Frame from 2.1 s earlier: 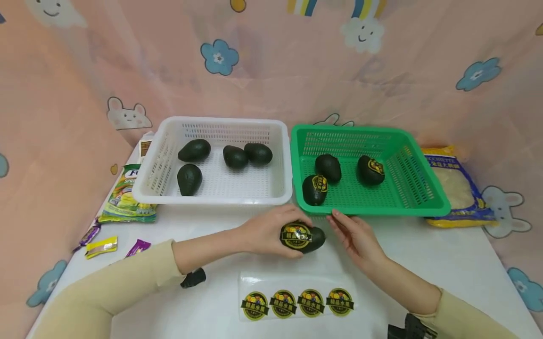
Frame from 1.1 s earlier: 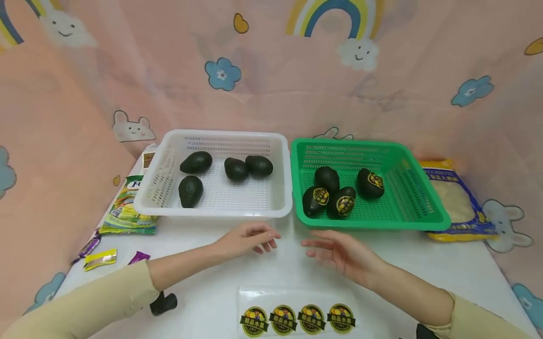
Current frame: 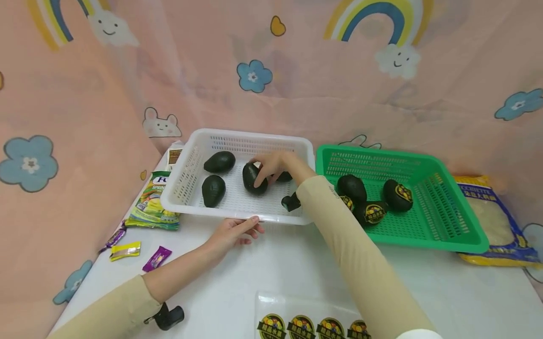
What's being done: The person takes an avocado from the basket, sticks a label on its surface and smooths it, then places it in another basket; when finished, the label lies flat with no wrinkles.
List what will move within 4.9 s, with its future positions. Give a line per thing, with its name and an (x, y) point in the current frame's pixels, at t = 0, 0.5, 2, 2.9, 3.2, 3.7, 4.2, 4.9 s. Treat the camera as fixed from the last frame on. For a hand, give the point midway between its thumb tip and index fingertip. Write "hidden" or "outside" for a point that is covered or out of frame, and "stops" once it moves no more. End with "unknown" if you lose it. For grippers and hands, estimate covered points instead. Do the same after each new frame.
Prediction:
dark green avocado: (255, 177) (252, 181) (311, 266) (309, 242) stops
white sticker backing sheet: (312, 317) (312, 317) (312, 317) (270, 299) (271, 297) (256, 296) (245, 296) (239, 304)
round black and yellow label: (360, 331) (360, 331) (360, 331) (315, 307) (313, 300) (298, 288) (297, 279) (299, 256)
round black and yellow label: (331, 330) (331, 330) (331, 330) (283, 304) (282, 301) (268, 294) (251, 300) (245, 309)
round black and yellow label: (301, 329) (301, 329) (301, 329) (253, 303) (254, 303) (240, 301) (225, 295) (222, 301)
round black and yellow label: (271, 328) (271, 328) (271, 328) (222, 302) (227, 306) (213, 309) (202, 293) (200, 280)
left hand: (261, 224) (261, 224) (300, 294) (265, 292) (269, 280) (285, 287) (278, 290) (291, 255)
right hand: (252, 174) (251, 182) (305, 263) (317, 294) (314, 285) (301, 284) (306, 277) (314, 262)

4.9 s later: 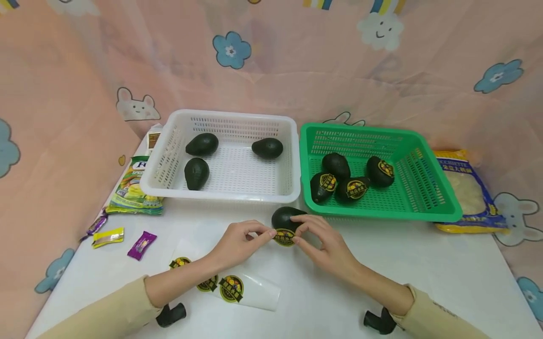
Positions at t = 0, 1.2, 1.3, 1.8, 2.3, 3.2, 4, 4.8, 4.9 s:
dark green avocado: (289, 220) (288, 239) (288, 239) (287, 240) (290, 243) (351, 199) hidden (355, 203) (355, 203)
dark green avocado: (267, 148) (267, 148) (267, 148) (267, 148) (267, 148) (267, 148) (267, 148) (238, 173) (236, 177)
round black and yellow label: (284, 236) (287, 241) (288, 241) (287, 242) (289, 243) (350, 196) hidden (356, 201) (356, 201)
left hand: (275, 235) (291, 242) (291, 240) (287, 244) (294, 247) (353, 186) (250, 204) stops
right hand: (297, 241) (299, 242) (300, 242) (295, 242) (300, 239) (338, 219) (244, 148) (236, 168) (233, 174)

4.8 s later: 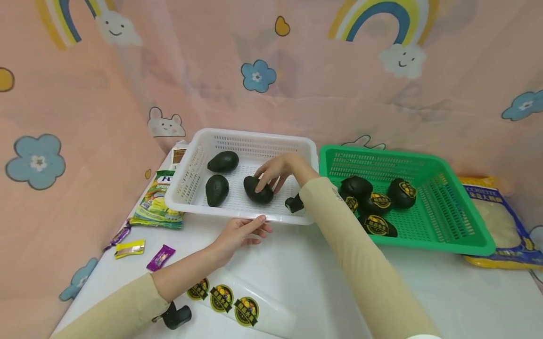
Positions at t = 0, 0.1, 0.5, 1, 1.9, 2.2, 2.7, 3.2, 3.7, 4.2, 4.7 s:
dark green avocado: (258, 189) (255, 193) (260, 186) (317, 258) (318, 266) (317, 259) (312, 269) (314, 258) stops
white sticker backing sheet: (240, 306) (240, 306) (240, 306) (240, 306) (240, 306) (240, 306) (242, 304) (248, 300) (267, 292) (273, 303) (273, 303)
round black and yellow label: (246, 312) (246, 312) (246, 312) (246, 312) (246, 312) (246, 312) (247, 309) (255, 303) (283, 292) (311, 268) (312, 258)
round black and yellow label: (221, 299) (221, 299) (221, 299) (221, 299) (221, 299) (221, 299) (227, 296) (232, 291) (253, 293) (256, 302) (256, 302)
round black and yellow label: (198, 289) (198, 289) (198, 289) (198, 289) (198, 289) (198, 289) (209, 290) (218, 291) (225, 292) (230, 298) (230, 298)
left hand: (269, 224) (269, 224) (269, 223) (270, 223) (272, 230) (266, 272) (254, 299) (253, 299) (275, 296) (289, 271) (313, 259)
right hand: (256, 185) (253, 190) (255, 187) (316, 257) (311, 269) (312, 262) (306, 271) (308, 259) (297, 287) (323, 264) (323, 255)

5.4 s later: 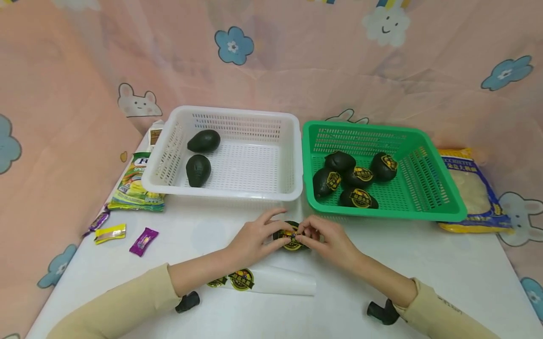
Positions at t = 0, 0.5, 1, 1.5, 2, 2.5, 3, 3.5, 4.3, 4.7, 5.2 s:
dark green avocado: (291, 235) (293, 237) (303, 239) (342, 188) (336, 196) stops
dark green avocado: (199, 170) (199, 170) (199, 170) (199, 170) (199, 170) (199, 170) (199, 170) (196, 183) (213, 181) (246, 181) (294, 250)
round black and yellow label: (292, 238) (292, 237) (299, 237) (342, 189) (340, 197) stops
left hand: (293, 236) (295, 241) (307, 240) (353, 184) (295, 226) (244, 201) (239, 204) stops
right hand: (301, 239) (303, 238) (330, 219) (332, 217) (313, 228) (237, 163) (210, 158) (194, 182) (209, 183) (239, 183) (291, 249)

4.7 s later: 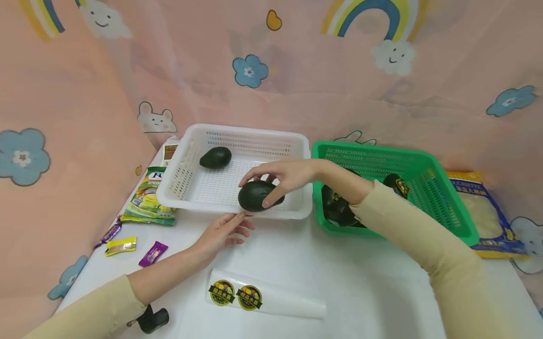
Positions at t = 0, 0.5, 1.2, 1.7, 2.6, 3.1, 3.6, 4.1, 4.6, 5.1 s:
dark green avocado: (260, 196) (305, 268) (308, 258) (308, 258) (308, 258) (308, 258) (310, 259) (322, 260) (351, 184) (352, 177)
white sticker backing sheet: (266, 298) (266, 298) (266, 297) (288, 295) (287, 308) stops
round black and yellow label: (249, 298) (249, 298) (250, 296) (273, 294) (303, 265) (309, 259) (309, 259) (318, 259) (351, 179) (357, 172)
round black and yellow label: (222, 292) (222, 292) (227, 291) (244, 292) (244, 302) stops
left hand: (249, 218) (249, 217) (250, 290) (266, 298) (294, 267) (298, 262) (313, 262) (328, 262) (360, 182) (289, 231)
right hand: (253, 197) (302, 266) (304, 257) (292, 287) (316, 263) (325, 259) (315, 257) (350, 232) (350, 234) (312, 241)

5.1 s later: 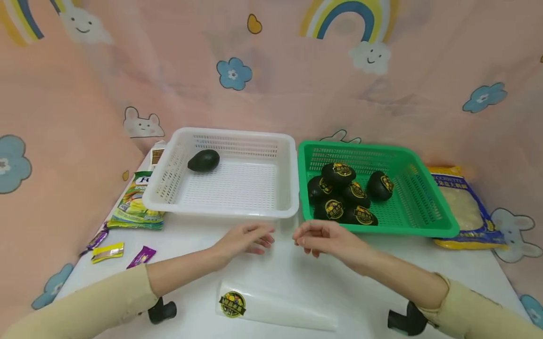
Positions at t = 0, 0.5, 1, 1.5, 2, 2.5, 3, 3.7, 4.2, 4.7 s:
dark green avocado: (204, 161) (204, 161) (208, 178) (223, 178) (300, 257) (296, 264) (291, 261) stops
white sticker backing sheet: (277, 308) (277, 308) (277, 308) (277, 308) (277, 308) (277, 308) (295, 298) (305, 293) (306, 288) (306, 288)
round black and yellow label: (232, 304) (232, 304) (232, 304) (232, 304) (232, 304) (232, 304) (258, 290) (288, 270) (296, 262) (294, 261)
left hand: (277, 229) (248, 221) (247, 223) (247, 223) (248, 222) (253, 271) (258, 298) (270, 289) (287, 262) (298, 262)
right hand: (298, 238) (225, 158) (204, 175) (221, 182) (294, 253) (292, 264) (278, 284) (299, 268) (307, 258) (304, 258)

